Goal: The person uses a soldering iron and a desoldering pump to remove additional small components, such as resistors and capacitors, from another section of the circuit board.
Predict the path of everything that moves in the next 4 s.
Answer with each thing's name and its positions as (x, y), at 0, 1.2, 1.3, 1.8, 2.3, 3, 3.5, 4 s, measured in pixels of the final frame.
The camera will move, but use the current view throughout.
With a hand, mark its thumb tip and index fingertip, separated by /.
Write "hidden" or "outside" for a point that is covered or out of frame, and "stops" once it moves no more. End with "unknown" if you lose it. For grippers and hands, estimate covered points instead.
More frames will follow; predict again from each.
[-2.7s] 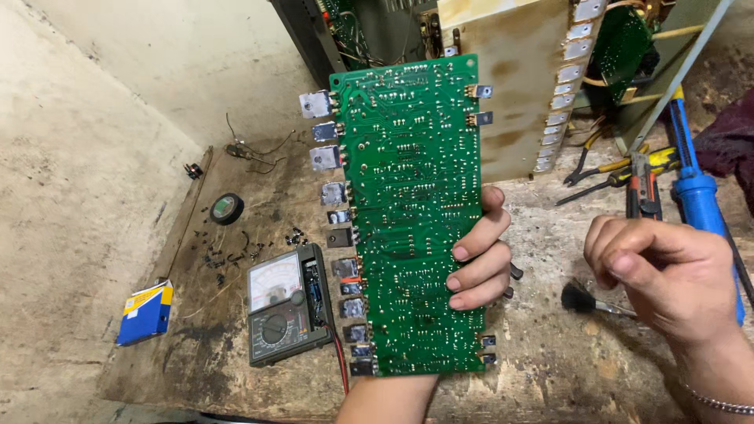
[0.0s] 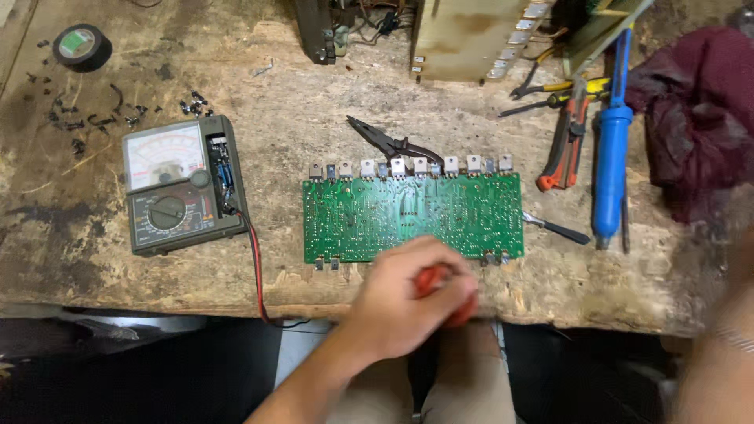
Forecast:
orange solder wire spool: (443, 292) (345, 197) (348, 196) (365, 201) (370, 201) (377, 201) (384, 201) (373, 199)
orange soldering iron: hidden (503, 294) (491, 299) (476, 294) (483, 294) (476, 294) (469, 294) (473, 305)
left hand: (467, 282)/(467, 293) (351, 194)/(341, 173) (354, 190)/(343, 172) (363, 196)/(360, 179) (372, 195)/(365, 179) (372, 196)/(373, 176) (379, 198)/(378, 176) (374, 195)/(368, 173)

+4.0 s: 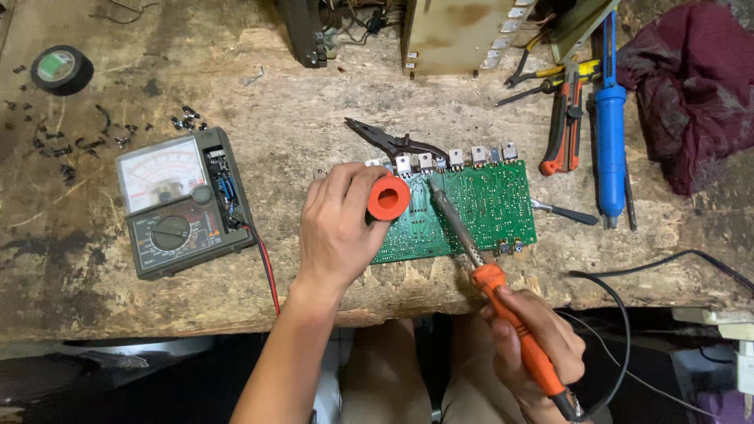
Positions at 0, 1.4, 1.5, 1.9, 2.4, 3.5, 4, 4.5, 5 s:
orange solder wire spool: (388, 199) (410, 191) (409, 190) (356, 249) (431, 305) (386, 206) (388, 205) (395, 204) (403, 202)
orange soldering iron: (501, 297) (500, 286) (500, 287) (549, 314) (505, 297) (525, 277) (528, 276) (530, 276) (536, 274)
left hand: (387, 196)/(381, 174) (405, 189)/(399, 168) (403, 191)/(397, 167) (388, 246)/(360, 233) (480, 322)/(460, 295) (405, 210)/(376, 203) (398, 210)/(371, 199) (402, 208)/(381, 196) (409, 206)/(386, 195)
right hand: (505, 321)/(503, 296) (498, 305)/(499, 280) (497, 304)/(497, 278) (549, 345)/(545, 310) (487, 317)/(500, 305) (526, 290)/(527, 265) (532, 288)/(531, 260) (534, 286)/(532, 261) (546, 282)/(537, 256)

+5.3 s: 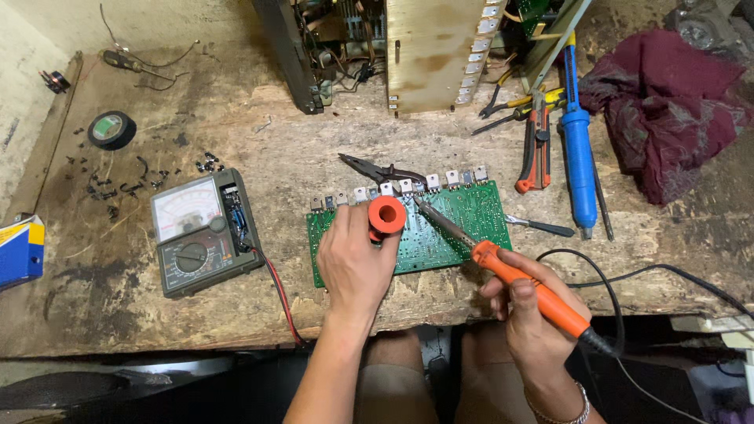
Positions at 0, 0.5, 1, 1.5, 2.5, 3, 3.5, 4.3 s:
orange solder wire spool: (386, 217) (390, 211) (394, 210) (386, 210) (380, 212) (390, 204) (390, 202) (270, 162)
orange soldering iron: (503, 269) (491, 276) (492, 272) (496, 274) (489, 278) (487, 278) (485, 280) (528, 283)
left hand: (393, 223)/(371, 211) (395, 222)/(371, 206) (396, 221)/(373, 209) (390, 222)/(364, 205) (389, 221)/(361, 212) (397, 219)/(371, 202) (396, 218)/(370, 202) (281, 161)/(217, 140)
right hand: (521, 279)/(506, 253) (494, 290)/(498, 262) (522, 294)/(505, 259) (529, 294)/(511, 259) (511, 297)/(499, 264) (504, 297)/(495, 265) (500, 298)/(491, 267) (560, 315)/(550, 269)

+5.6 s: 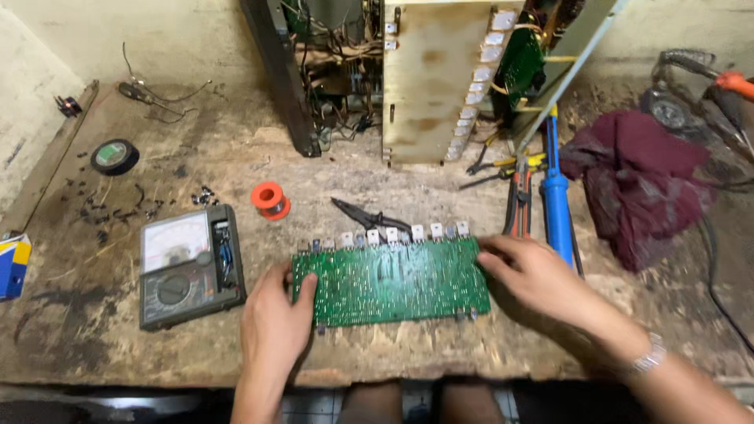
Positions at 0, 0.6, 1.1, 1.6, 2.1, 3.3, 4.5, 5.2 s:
green circuit board: (391, 281) (348, 253) (297, 273) (360, 241) (374, 236) stops
dark-handled long-nose pliers: (371, 219) (371, 219) (417, 204) (449, 193) (458, 194) stops
small black brush: (483, 299) (483, 299) (483, 299) (483, 299) (487, 287) (507, 285) stops
red multimeter probe: hidden hidden hidden hidden hidden (551, 355) (352, 292) (357, 295)
black multimeter probe: hidden hidden hidden hidden hidden (562, 378) (423, 274) (418, 284)
left hand: (310, 278)/(292, 266) (212, 301)/(215, 273) (170, 315)/(192, 292) (252, 269)/(256, 253) (295, 248)/(256, 223) (119, 422)/(63, 405) (375, 284)/(373, 274) (378, 285)/(374, 278)
right hand: (484, 258)/(480, 245) (457, 268)/(459, 268) (409, 256)/(405, 214) (479, 227)/(478, 201) (508, 294)/(510, 278) (531, 328)/(514, 313) (397, 270)/(400, 260) (396, 277)/(397, 274)

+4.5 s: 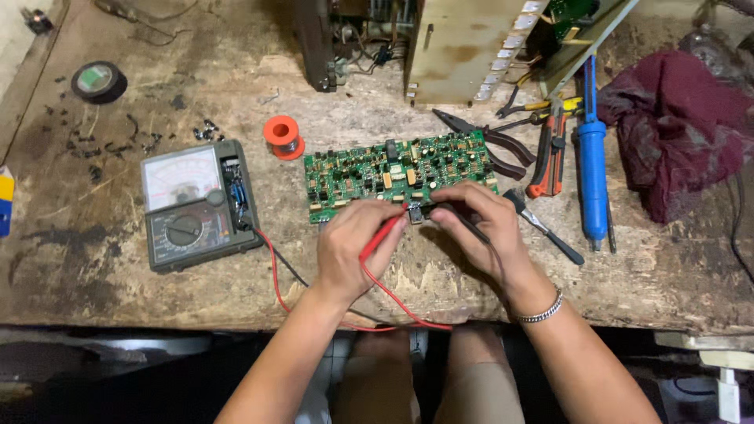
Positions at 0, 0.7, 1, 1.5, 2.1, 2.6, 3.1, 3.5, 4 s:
black multimeter probe: (459, 217) (452, 227) (453, 228) (453, 226) (456, 225) (477, 220) (451, 236) stops
right hand: (431, 212)/(434, 201) (428, 219)/(429, 216) (428, 220)/(430, 216) (430, 216)/(430, 213) (433, 216)/(434, 215) (458, 214)/(460, 199) (430, 229)/(427, 220) (430, 229)/(429, 220) (426, 225)/(423, 217)

